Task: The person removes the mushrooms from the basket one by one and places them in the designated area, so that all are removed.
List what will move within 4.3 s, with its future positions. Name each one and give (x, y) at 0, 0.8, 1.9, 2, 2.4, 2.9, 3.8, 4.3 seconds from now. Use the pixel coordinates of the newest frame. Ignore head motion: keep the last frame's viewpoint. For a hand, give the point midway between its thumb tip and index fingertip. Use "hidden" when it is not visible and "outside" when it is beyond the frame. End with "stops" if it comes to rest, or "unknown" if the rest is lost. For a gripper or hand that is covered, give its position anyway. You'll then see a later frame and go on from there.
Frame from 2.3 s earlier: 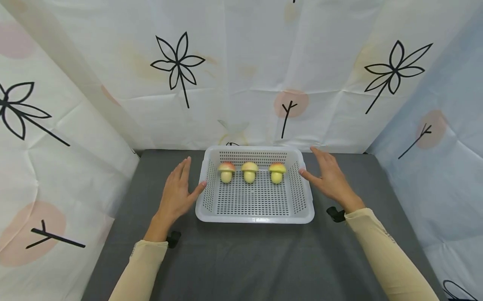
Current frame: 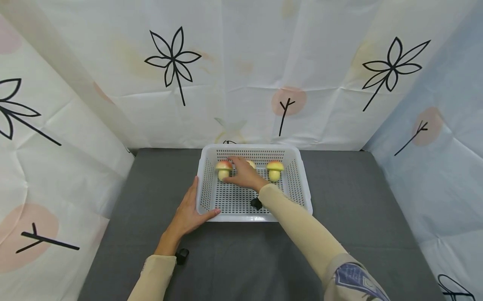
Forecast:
toy mushroom with red-tinted cap: (223, 170) (223, 170) (220, 173) (219, 173) (220, 173) (221, 169) (254, 158) (283, 152)
right hand: (223, 169) (221, 169) (218, 173) (218, 173) (219, 173) (219, 169) (253, 158) (283, 152)

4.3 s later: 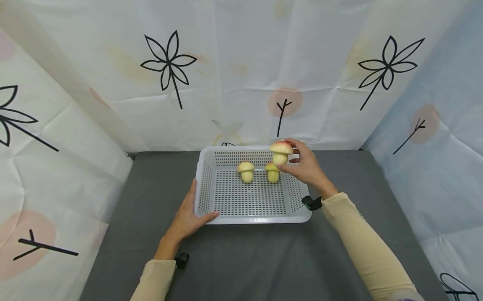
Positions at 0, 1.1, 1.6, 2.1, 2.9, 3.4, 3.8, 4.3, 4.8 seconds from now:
toy mushroom with red-tinted cap: (281, 153) (318, 162) (313, 171) (313, 172) stops
right hand: (280, 153) (320, 162) (316, 170) (316, 172) (317, 173) (318, 173) (318, 173) (321, 173) (323, 169)

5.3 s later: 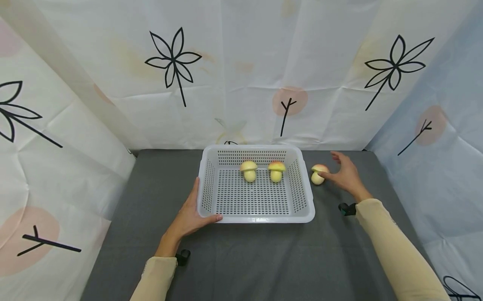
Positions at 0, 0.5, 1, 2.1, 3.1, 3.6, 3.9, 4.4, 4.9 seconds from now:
toy mushroom with pale yellow cap: (249, 171) (249, 171) (249, 171) (249, 171) (248, 172) (248, 171) (246, 170) (246, 166) (254, 161)
right hand: (326, 163) (314, 155) (293, 152) (251, 163) (245, 172) (245, 172) (244, 171) (244, 167) (252, 163)

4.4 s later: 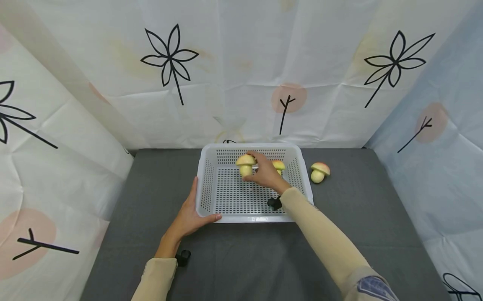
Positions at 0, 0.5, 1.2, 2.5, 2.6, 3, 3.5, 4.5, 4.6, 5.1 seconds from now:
toy mushroom with pale yellow cap: (245, 165) (253, 160) (268, 157) (313, 149) (317, 149) (329, 151) (341, 158) (342, 172) stops
right hand: (243, 166) (251, 162) (266, 158) (312, 151) (316, 151) (328, 153) (340, 159) (342, 172) stops

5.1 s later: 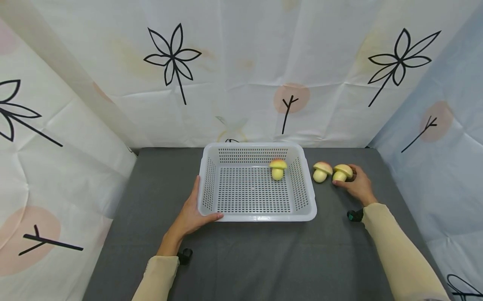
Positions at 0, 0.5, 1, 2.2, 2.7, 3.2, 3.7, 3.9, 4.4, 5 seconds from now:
right hand: (342, 173) (342, 172) (342, 173) (346, 165) (338, 157) (322, 151) (300, 149) (290, 150) (275, 155) (272, 161)

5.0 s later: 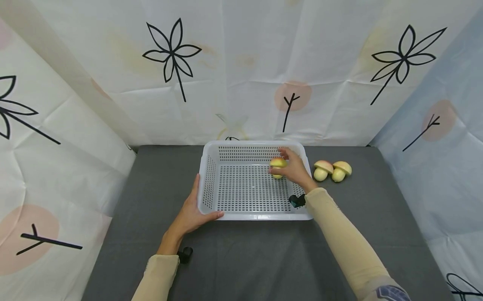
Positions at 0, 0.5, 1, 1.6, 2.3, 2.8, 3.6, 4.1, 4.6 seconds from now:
toy mushroom with yellow-orange cap: (278, 167) (275, 167) (272, 166) (271, 166) (271, 166) (272, 161) (295, 155) (312, 155) (333, 156)
right hand: (273, 160) (271, 165) (269, 166) (269, 167) (268, 167) (269, 162) (292, 156) (310, 156) (331, 157)

